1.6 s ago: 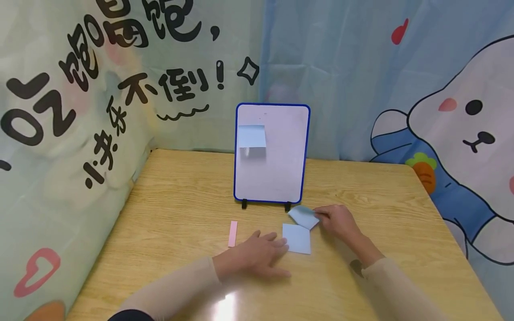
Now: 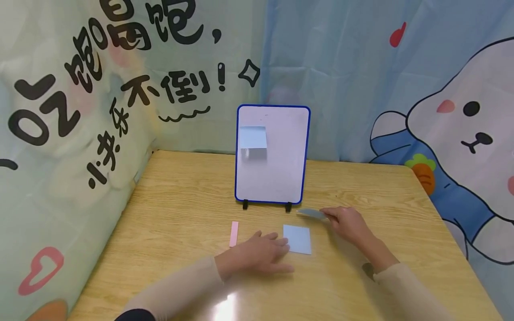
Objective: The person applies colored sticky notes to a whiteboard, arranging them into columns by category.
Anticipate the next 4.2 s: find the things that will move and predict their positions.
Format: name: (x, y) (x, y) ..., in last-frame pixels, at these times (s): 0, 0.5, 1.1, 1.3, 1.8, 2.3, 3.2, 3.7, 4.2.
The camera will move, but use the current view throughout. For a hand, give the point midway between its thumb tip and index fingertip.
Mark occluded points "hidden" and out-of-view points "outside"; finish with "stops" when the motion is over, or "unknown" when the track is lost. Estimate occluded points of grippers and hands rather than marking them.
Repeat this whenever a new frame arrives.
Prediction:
blue square sticky note: (312, 214) (313, 211) (312, 205) (313, 201) (301, 187) (281, 171) (254, 160) (253, 164) (252, 165)
left hand: (307, 250) (302, 235) (254, 152) (253, 146) stops
right hand: (336, 210) (337, 207) (337, 201) (336, 197) (326, 185) (308, 171) (281, 163) (279, 168) (276, 171)

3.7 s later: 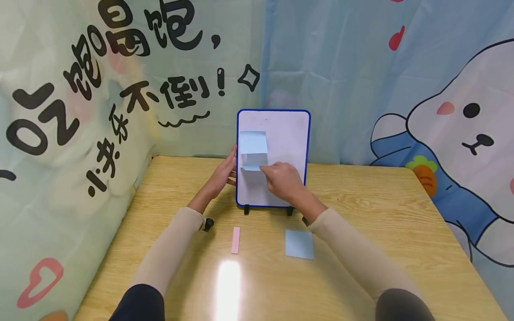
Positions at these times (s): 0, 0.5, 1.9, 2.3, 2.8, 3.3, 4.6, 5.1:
blue square sticky note: (253, 168) (252, 169) (252, 174) (249, 177) (248, 178) (248, 178) (247, 178) (252, 178)
right hand: (280, 172) (277, 175) (275, 181) (266, 181) (259, 180) (267, 180) (265, 183) (282, 184)

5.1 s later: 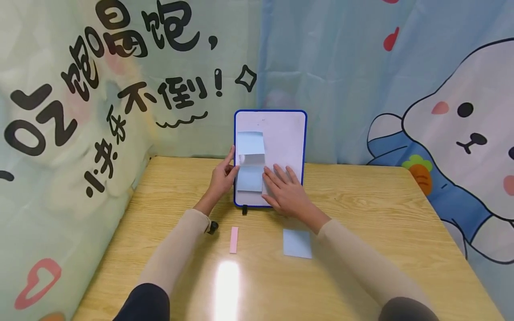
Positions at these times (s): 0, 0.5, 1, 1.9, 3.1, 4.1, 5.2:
left hand: (255, 156) (241, 158) (233, 178) unknown
right hand: (280, 183) (313, 179) (340, 186) unknown

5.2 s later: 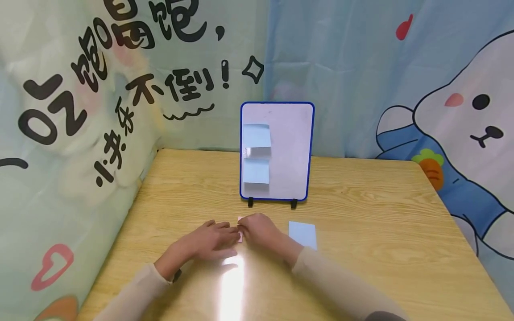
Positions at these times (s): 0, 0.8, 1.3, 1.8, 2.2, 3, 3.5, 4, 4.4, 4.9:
pink sticky note strip: (240, 228) (240, 225) (241, 220) (242, 218) (243, 215) (249, 213) (274, 196) (289, 159) (292, 135) (288, 132)
right hand: (258, 223) (258, 214) (259, 210) (262, 207) (263, 204) (268, 202) (291, 190) (308, 157) (310, 136) (304, 135)

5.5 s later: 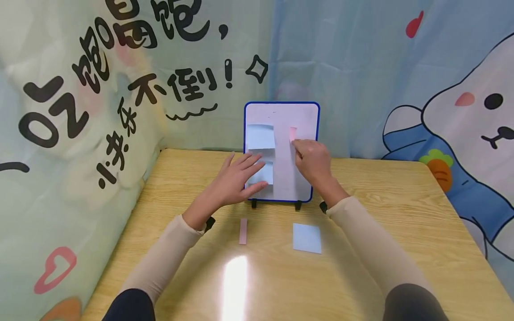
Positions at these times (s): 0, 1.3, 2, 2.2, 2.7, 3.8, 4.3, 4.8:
left hand: (282, 172) (311, 146) (311, 143) (311, 143) (309, 143) (274, 155) (239, 167) (234, 182)
right hand: (307, 146) (308, 148) (306, 149) (305, 150) (304, 150) (328, 170) (347, 178) (356, 189)

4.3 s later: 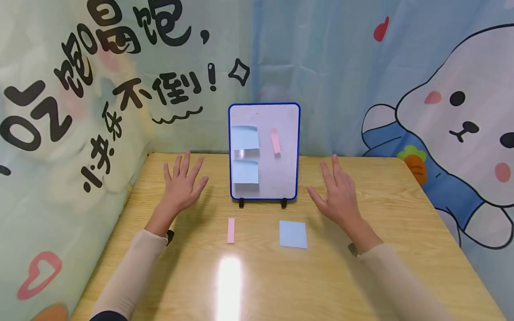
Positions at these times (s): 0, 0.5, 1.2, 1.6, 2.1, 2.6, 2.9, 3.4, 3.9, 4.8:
left hand: (225, 168) (221, 182) unknown
right hand: (328, 174) (337, 184) (336, 195) unknown

